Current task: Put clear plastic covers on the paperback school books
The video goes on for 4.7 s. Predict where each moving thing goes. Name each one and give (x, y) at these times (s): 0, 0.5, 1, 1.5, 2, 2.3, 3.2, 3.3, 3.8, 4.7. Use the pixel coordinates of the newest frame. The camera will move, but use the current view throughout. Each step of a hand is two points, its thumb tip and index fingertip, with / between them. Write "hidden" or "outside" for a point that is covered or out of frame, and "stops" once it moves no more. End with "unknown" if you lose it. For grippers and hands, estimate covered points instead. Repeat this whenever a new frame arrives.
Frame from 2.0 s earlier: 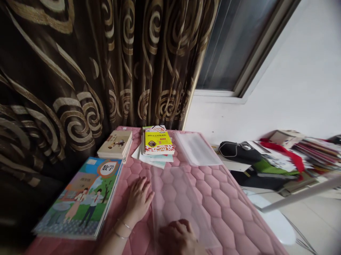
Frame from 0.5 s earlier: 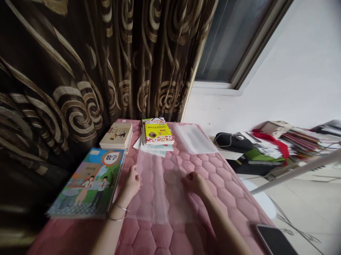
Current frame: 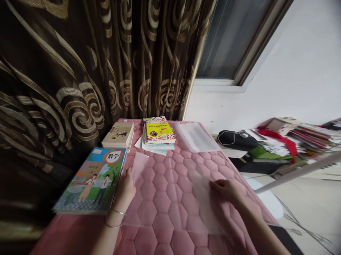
clear plastic book cover: (170, 190) (177, 191) (146, 187) stops
yellow paperback book: (159, 130) (159, 130) (159, 130) (159, 130) (160, 134) (166, 165) (204, 183) (206, 192) (202, 191) (200, 191)
left hand: (129, 180)/(132, 168) (163, 195)/(165, 180) (185, 224)/(188, 199) stops
right hand: (211, 181)/(214, 191) (208, 183)/(212, 189) (176, 143)/(177, 144) (167, 133)/(167, 134) (169, 140)/(171, 138) (182, 172)/(177, 173) (222, 191)/(211, 185) (224, 199)/(211, 193) (217, 200)/(209, 202) (215, 196)/(213, 192)

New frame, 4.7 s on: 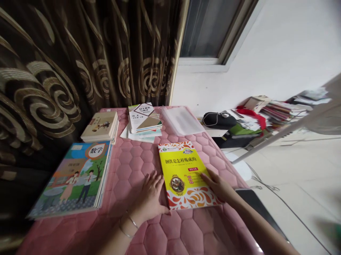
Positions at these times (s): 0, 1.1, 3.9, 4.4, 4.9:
clear plastic book cover: (136, 176) (136, 176) (154, 148) (161, 149) (159, 152)
yellow paperback book: (185, 173) (183, 174) hidden (158, 201) (159, 199)
left hand: (171, 217)/(166, 177) (170, 218)/(165, 177) (136, 137)/(138, 139) (148, 130)/(151, 133) (149, 131)/(151, 134)

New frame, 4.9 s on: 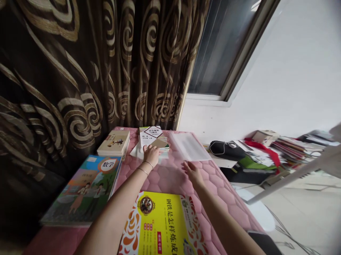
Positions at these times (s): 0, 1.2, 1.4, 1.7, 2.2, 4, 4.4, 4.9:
clear plastic book cover: (166, 174) (163, 181) (162, 178) (162, 178) (162, 178) (163, 171) (163, 165) (163, 164)
yellow paperback book: (163, 227) (158, 228) (162, 228) (161, 229) (161, 229) (165, 215) stops
left hand: (159, 152)/(160, 154) (141, 181)/(145, 177) outside/(157, 225) outside/(155, 238) outside/(155, 245) (142, 159)/(139, 158) (141, 162)/(141, 166) (144, 172)/(143, 164)
right hand: (184, 160)/(182, 163) (178, 253)/(168, 221) outside/(167, 240) outside/(167, 239) outside/(167, 244) (142, 203)/(141, 182) stops

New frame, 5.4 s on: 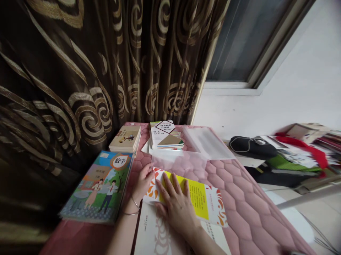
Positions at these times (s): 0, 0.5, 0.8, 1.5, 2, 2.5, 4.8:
yellow paperback book: (180, 214) (180, 213) (182, 215) (182, 215) (178, 208) (181, 207) (179, 204)
left hand: (157, 170)/(158, 163) (158, 171)/(158, 167) (159, 175)/(156, 164) (159, 173)/(159, 166) (157, 170)/(155, 168) (155, 168)/(153, 165) (153, 168)/(151, 166)
right hand: (159, 201)/(156, 180) (159, 198)/(158, 177) (161, 205)/(155, 183) (163, 201)/(156, 181) (179, 189)/(177, 172) (206, 172)/(207, 168) (208, 178)/(211, 187)

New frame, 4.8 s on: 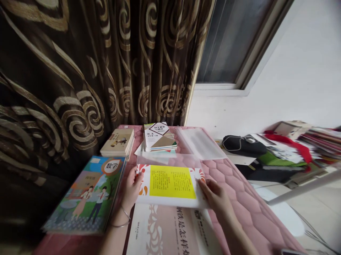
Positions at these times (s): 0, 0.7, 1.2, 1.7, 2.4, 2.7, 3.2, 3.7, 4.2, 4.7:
yellow paperback book: (170, 209) (170, 205) (170, 205) (170, 204) stops
left hand: (144, 172)/(143, 170) (144, 172)/(142, 172) (143, 172)/(141, 172) (143, 172)/(142, 175) (144, 173)/(143, 177) (143, 173)/(143, 175) (143, 173)/(143, 177) (145, 174)/(144, 176) (144, 173)/(144, 177) (145, 174)/(145, 174)

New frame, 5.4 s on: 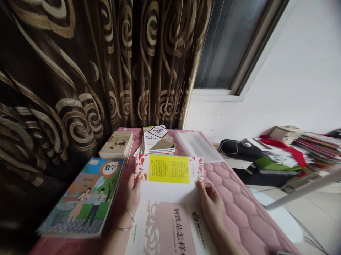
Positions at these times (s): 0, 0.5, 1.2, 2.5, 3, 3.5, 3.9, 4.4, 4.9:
clear plastic book cover: (169, 165) (170, 165) (169, 165) (165, 172) stops
yellow paperback book: (168, 203) (168, 204) (167, 204) (167, 209) stops
left hand: (144, 175)/(144, 175) (144, 175)/(144, 176) (142, 175)/(143, 175) (143, 180)/(141, 177) (170, 192)/(169, 179) (164, 179)/(165, 168) (163, 177)/(162, 166) (155, 176)/(148, 165) (158, 187)/(147, 176)
right hand: (200, 181)/(200, 189) (200, 182)/(200, 187) (198, 181)/(199, 180) unknown

